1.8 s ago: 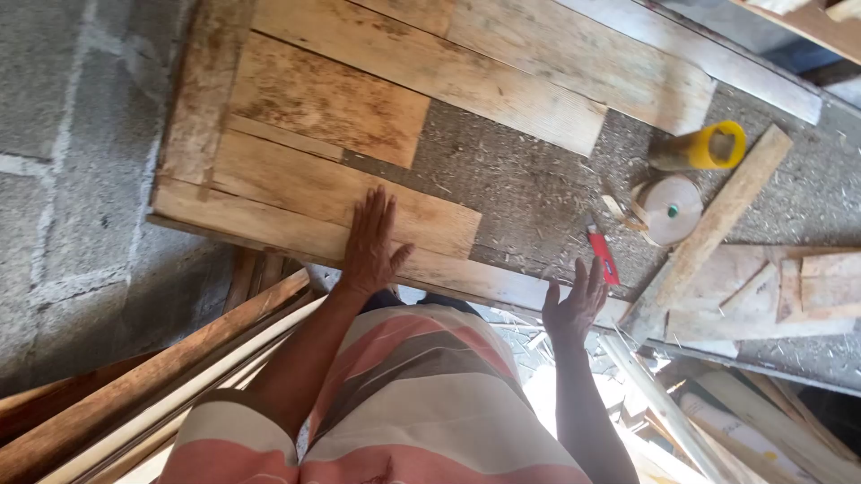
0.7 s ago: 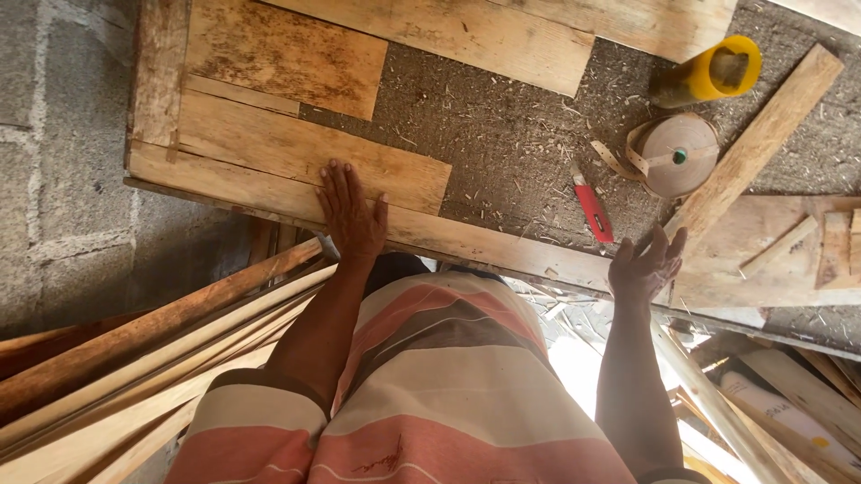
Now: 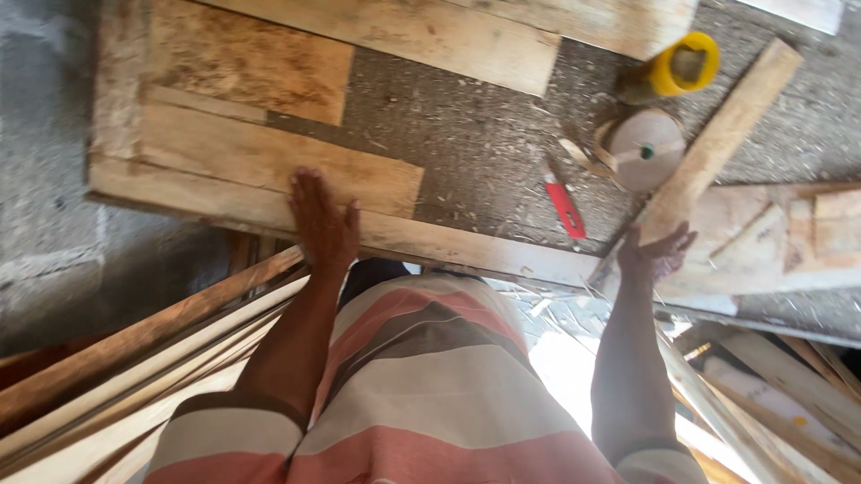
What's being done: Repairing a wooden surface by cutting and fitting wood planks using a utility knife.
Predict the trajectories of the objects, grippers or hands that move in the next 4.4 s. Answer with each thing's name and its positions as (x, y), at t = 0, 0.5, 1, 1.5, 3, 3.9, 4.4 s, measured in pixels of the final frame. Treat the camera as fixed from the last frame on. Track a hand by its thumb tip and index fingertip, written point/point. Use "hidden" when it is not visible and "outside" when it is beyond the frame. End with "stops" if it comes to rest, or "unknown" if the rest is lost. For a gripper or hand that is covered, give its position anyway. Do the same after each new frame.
long wooden plank: (702, 161) (719, 165) (805, 194) (853, 206) (830, 210) stops
roll of brown paper tape: (646, 152) (646, 152) (646, 152) (646, 152) (637, 135) (687, 138) (687, 138)
red utility knife: (564, 206) (564, 206) (564, 206) (564, 206) (564, 206) (538, 186) (565, 192)
left hand: (358, 200)/(315, 170) (361, 203)/(311, 172) (372, 208)/(317, 178) (377, 214)/(325, 185) (362, 207)/(311, 187) (354, 206)/(309, 184) (340, 214)/(303, 187)
right hand: (631, 229)/(689, 224) (634, 223)/(706, 213) (698, 233)/(755, 247) (768, 233)/(823, 248) (594, 173)/(617, 140) (532, 204)/(551, 181) (559, 209)/(576, 197)

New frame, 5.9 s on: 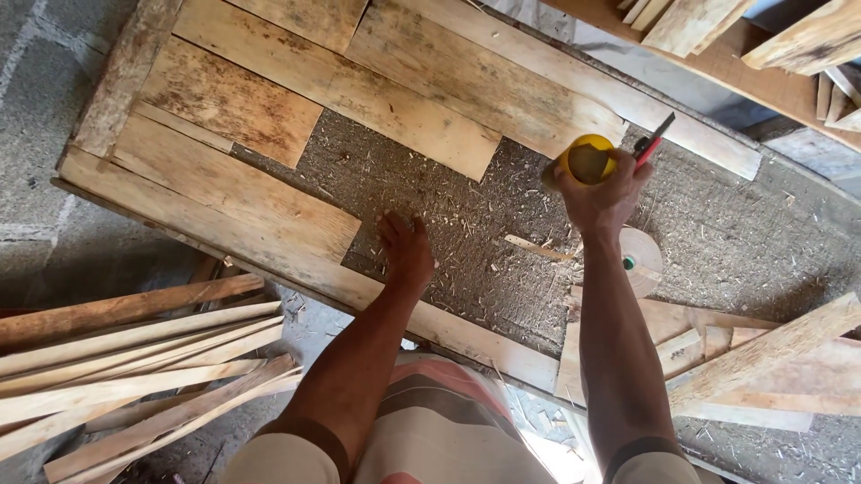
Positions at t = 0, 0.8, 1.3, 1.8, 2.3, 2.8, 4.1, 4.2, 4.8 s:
red utility knife: (651, 144) (540, 14) (549, 41) (616, 277) (582, 318) (568, 308) (593, 282) (594, 275) (597, 268)
yellow plastic cup with sponge: (584, 163) (480, 48) (470, 70) stops
left hand: (435, 258)/(412, 211) (424, 257)/(411, 217) (426, 256)/(413, 218) (431, 242)/(412, 211) (515, 230)/(525, 225) (517, 256)/(527, 244) (527, 300)/(531, 293) (532, 300)/(531, 293) (545, 287)/(546, 286)
right hand: (563, 173)/(618, 150) (464, 65)/(509, 25) (466, 89)/(537, 37) (583, 290)/(595, 274) (561, 341)/(570, 322) (571, 344)/(562, 324) (559, 302)/(570, 303) (556, 291)/(569, 293) (560, 281)/(574, 284)

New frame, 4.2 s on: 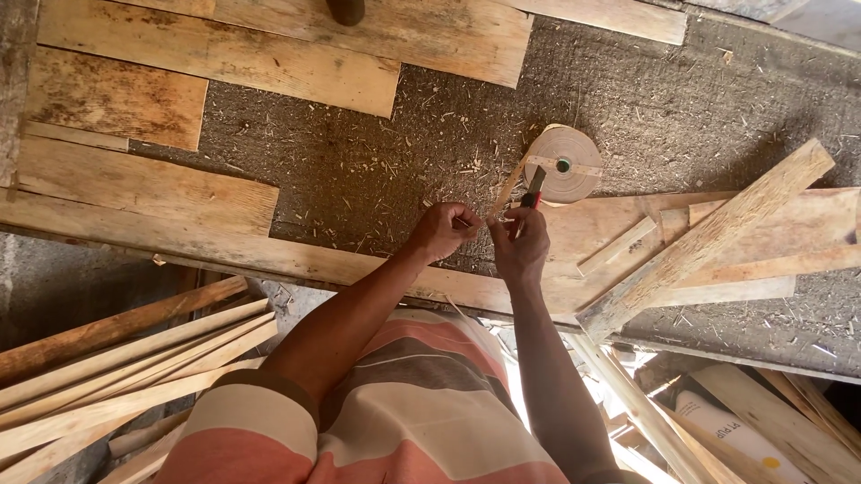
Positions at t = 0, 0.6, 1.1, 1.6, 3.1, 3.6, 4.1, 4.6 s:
red utility knife: (533, 194) (539, 186) (528, 215) (507, 236) (492, 229) (487, 225) (476, 220) (452, 215)
small piece of brown tape: hidden hidden hidden hidden (458, 218) (420, 220) (413, 202) (417, 201)
left hand: (477, 233)/(475, 227) (487, 217)/(488, 216) (483, 217)/(490, 206) (482, 217)/(494, 208) (460, 223)/(452, 221) (424, 203)/(425, 198) (412, 192)/(421, 180) (424, 212)/(429, 186)
right hand: (492, 218)/(506, 217) (500, 208)/(514, 208) (535, 238)/(535, 234) (512, 248)/(511, 231) (501, 237)/(505, 234) (503, 237)/(507, 232) (491, 229)/(496, 222) (470, 221)/(475, 216)

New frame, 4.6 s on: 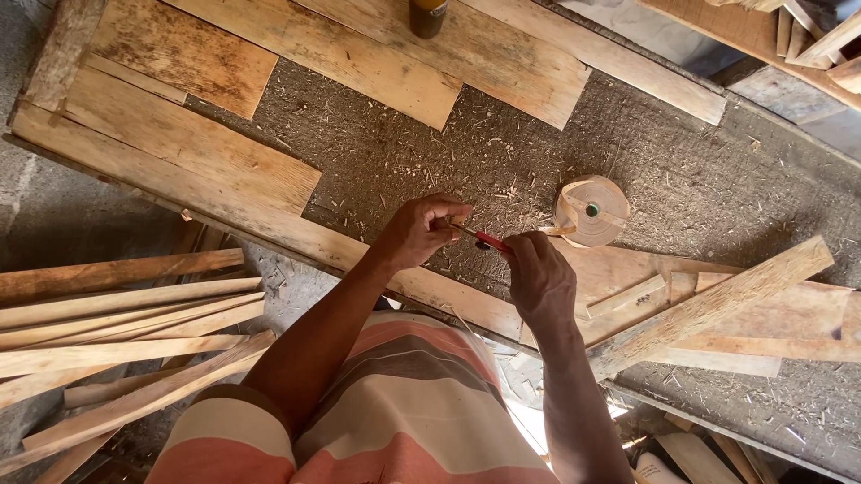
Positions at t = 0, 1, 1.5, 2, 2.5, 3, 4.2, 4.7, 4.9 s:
red utility knife: (488, 241) (480, 240) (470, 246) (502, 241) (489, 241) (488, 243) (472, 219) stops
small piece of brown tape: (456, 221) (456, 224) (448, 240) (430, 222) (447, 221) (457, 224) (459, 65) (472, 8) (470, 6)
left hand: (460, 232)/(469, 209) (459, 235)/(469, 214) (452, 245)/(459, 220) (434, 225)/(426, 208) (438, 223)/(442, 205) (447, 229)/(445, 208) (374, 178)/(369, 176) (339, 162)/(339, 162) (345, 163)/(342, 162)
right hand: (504, 249)/(510, 246) (498, 252)/(499, 248) (491, 257)/(488, 254) (515, 255)/(518, 249) (503, 250)/(503, 247) (472, 242)/(487, 228) (476, 60)/(482, 43) outside outside

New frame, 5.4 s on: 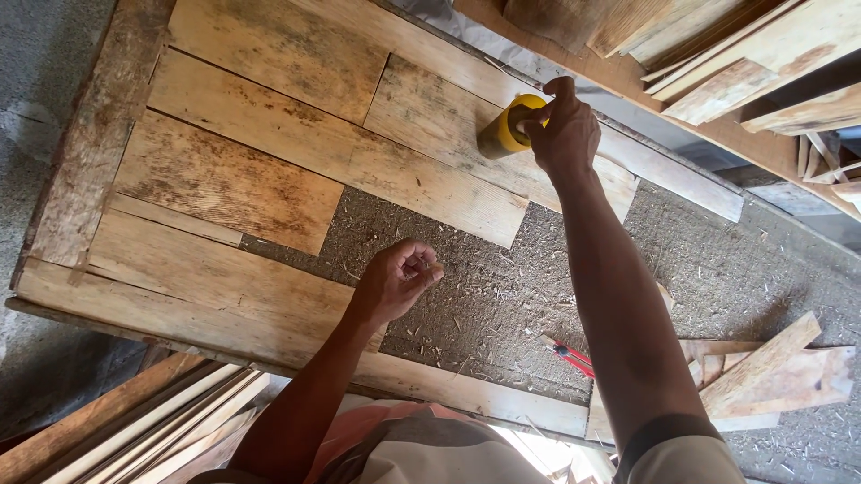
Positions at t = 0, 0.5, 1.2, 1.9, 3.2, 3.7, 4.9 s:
small piece of brown tape: (522, 125) (527, 122) (529, 122) hidden (533, 131) (404, 124) (362, 131)
left hand: (440, 270)/(431, 263) (479, 235)/(469, 213) (497, 169)/(523, 136) (508, 169)/(524, 130) (510, 174)/(529, 134) (348, 152)/(343, 130) (362, 162)/(355, 118)
right hand: (523, 125)/(547, 90) (538, 113)/(548, 89) (537, 115)/(554, 72) (527, 118)/(562, 96) (539, 115)/(542, 121) (407, 118)/(408, 120) (369, 123)/(367, 124)

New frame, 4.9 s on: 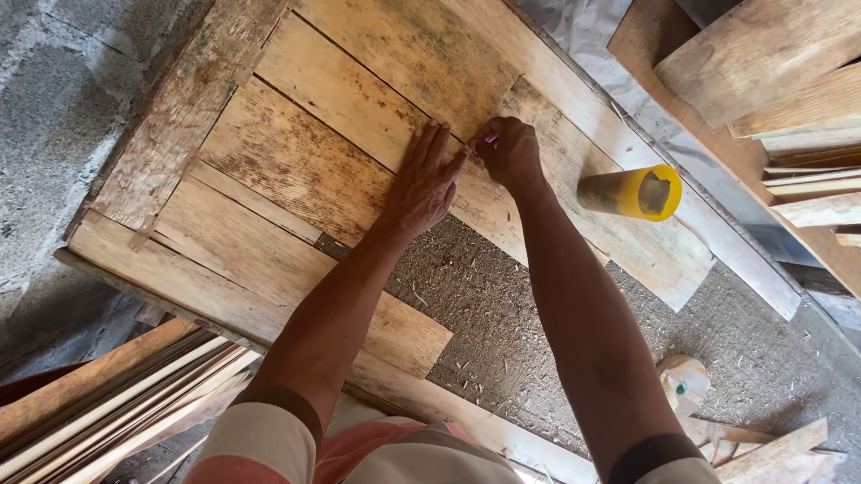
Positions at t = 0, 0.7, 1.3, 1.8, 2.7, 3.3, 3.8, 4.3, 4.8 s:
small piece of brown tape: hidden hidden hidden hidden (617, 263) (646, 211) (656, 203) (655, 213) (664, 216)
left hand: (458, 180)/(473, 138) (456, 181)/(472, 137) (467, 163)/(446, 117) (510, 225)/(487, 125) (573, 236)/(588, 234) (617, 225)/(600, 213) (645, 205)/(606, 170) (646, 199)/(603, 173) (665, 215)/(654, 209)
right hand: (477, 142)/(475, 142) (478, 130)/(491, 138) (487, 150)/(498, 134) (506, 223)/(496, 206) (620, 265)/(617, 268) (656, 215)/(657, 214) (664, 209)/(662, 207) (678, 213)/(671, 219) (680, 220)/(674, 220)

